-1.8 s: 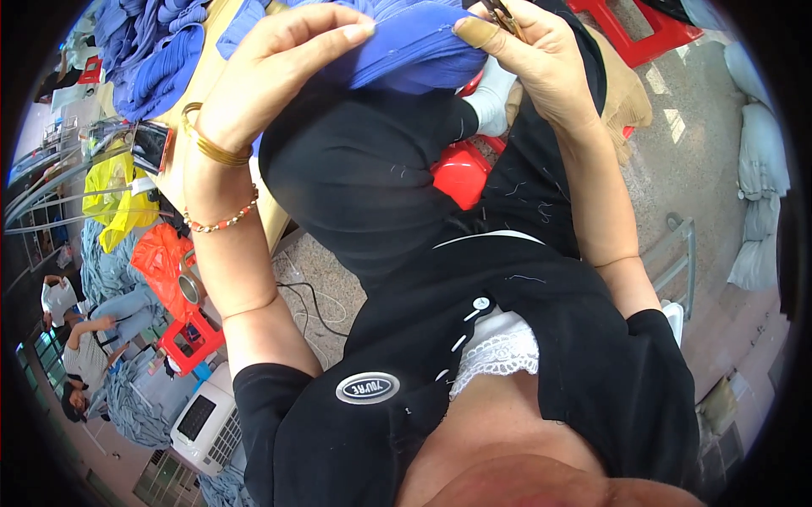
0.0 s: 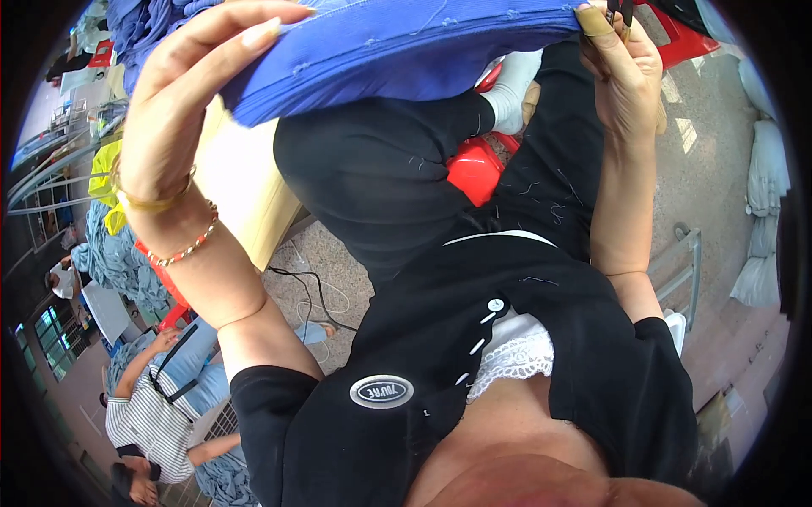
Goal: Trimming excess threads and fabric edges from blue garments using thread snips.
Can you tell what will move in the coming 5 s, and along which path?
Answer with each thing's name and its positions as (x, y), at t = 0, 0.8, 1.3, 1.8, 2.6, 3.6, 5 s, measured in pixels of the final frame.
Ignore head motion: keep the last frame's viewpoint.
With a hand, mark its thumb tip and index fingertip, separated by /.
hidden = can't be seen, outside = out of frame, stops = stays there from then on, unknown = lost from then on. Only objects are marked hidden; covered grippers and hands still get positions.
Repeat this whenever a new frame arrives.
blue knit garment: (406, 53) (388, 92) (366, 108) (349, 120) (339, 111) (346, 98) (383, 99)
metal thread snips: (619, 14) (495, 60) (499, 65) (482, 78) (345, 129) (335, 115) (578, 30)
left hand: (243, 31)/(277, 19) (357, 123)/(348, 101) (242, 148)/(254, 135) (264, 164)/(258, 136) (263, 141)/(277, 115) (284, 135)/(290, 122) (279, 161)/(290, 146)
right hand: (598, 16)/(593, 26) (474, 77)/(465, 65) (508, 97)/(488, 79) (462, 99)/(449, 54) (372, 151)/(330, 110) (353, 137)/(323, 100) (560, 50)/(558, 42)

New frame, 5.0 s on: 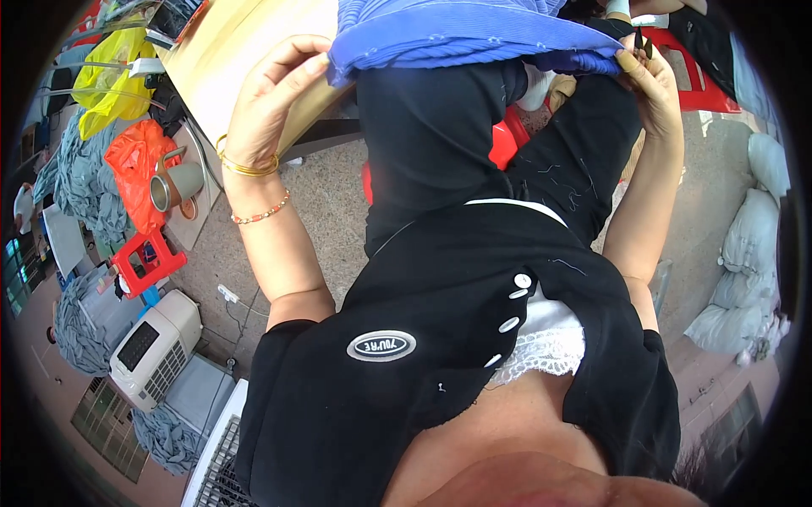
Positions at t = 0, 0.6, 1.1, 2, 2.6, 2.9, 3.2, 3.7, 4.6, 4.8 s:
blue knit garment: (450, 33) outside (441, 16) (461, 2) (444, 1) outside outside outside outside outside
metal thread snips: (641, 46) (742, 89) (695, 67) (540, 48) (501, 44) (497, 46) (498, 49) (490, 40) (492, 45) (501, 46)
left hand: (316, 59)/(332, 49) (279, 13)/outside (340, 36)/(348, 26) (400, 23)/(396, 4) (417, 29)/(407, 3) (417, 23)/(420, 12) (419, 19)/(411, 15) (413, 26)/(405, 22) (406, 31)/(395, 24) (404, 32)/(394, 25)
right hand: (620, 55)/(618, 48) (726, 74)/(722, 62) (556, 25)/outside (533, 67)/(531, 34) (492, 68)/(494, 27) (488, 69)/(492, 29) (487, 70)/(491, 28) (483, 59)/(489, 18) (480, 48)/(504, 24) (487, 56)/(514, 32)

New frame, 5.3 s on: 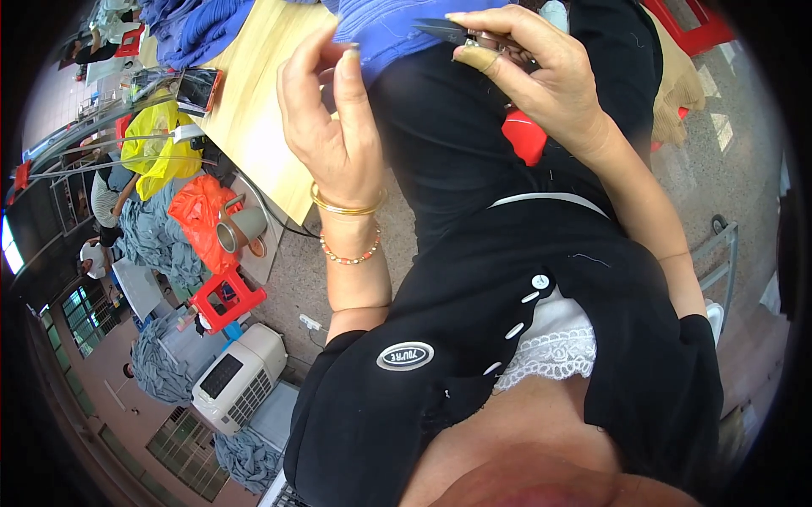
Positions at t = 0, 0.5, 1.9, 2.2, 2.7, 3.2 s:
blue knit garment: (391, 25) (404, 14) (377, 45) (370, 47) (371, 51) outside
metal thread snips: (469, 35) (464, 46) (432, 53) (424, 47) (412, 44) (437, 13)
left hand: (348, 58)/(338, 36) (360, 45)/(390, 21) (288, 68)/(310, 55) (303, 76)/(318, 60) (316, 69)/(325, 57) (341, 69)/(338, 55)
right hand: (465, 55)/(461, 24) (462, 65)/(450, 27) (439, 67)/(423, 25) (441, 65)/(414, 25) (423, 56)/(401, 28) (427, 51)/outside

